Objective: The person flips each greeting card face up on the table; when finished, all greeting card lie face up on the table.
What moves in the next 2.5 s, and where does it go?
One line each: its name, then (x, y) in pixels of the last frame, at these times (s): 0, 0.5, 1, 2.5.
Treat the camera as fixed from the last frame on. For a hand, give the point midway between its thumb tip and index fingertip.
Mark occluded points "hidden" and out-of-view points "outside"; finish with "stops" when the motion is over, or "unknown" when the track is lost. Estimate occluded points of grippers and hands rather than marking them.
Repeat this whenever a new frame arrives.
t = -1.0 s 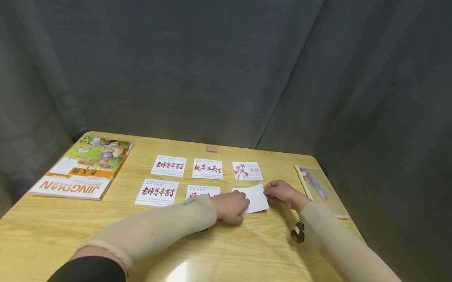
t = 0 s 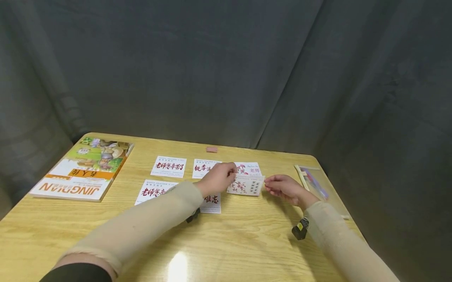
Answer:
white greeting card with plum blossom design: (245, 186) (245, 184) (241, 202) (251, 196)
left hand: (238, 177) (232, 177) (241, 182) (237, 195)
right hand: (268, 185) (262, 183) (251, 187) (266, 196)

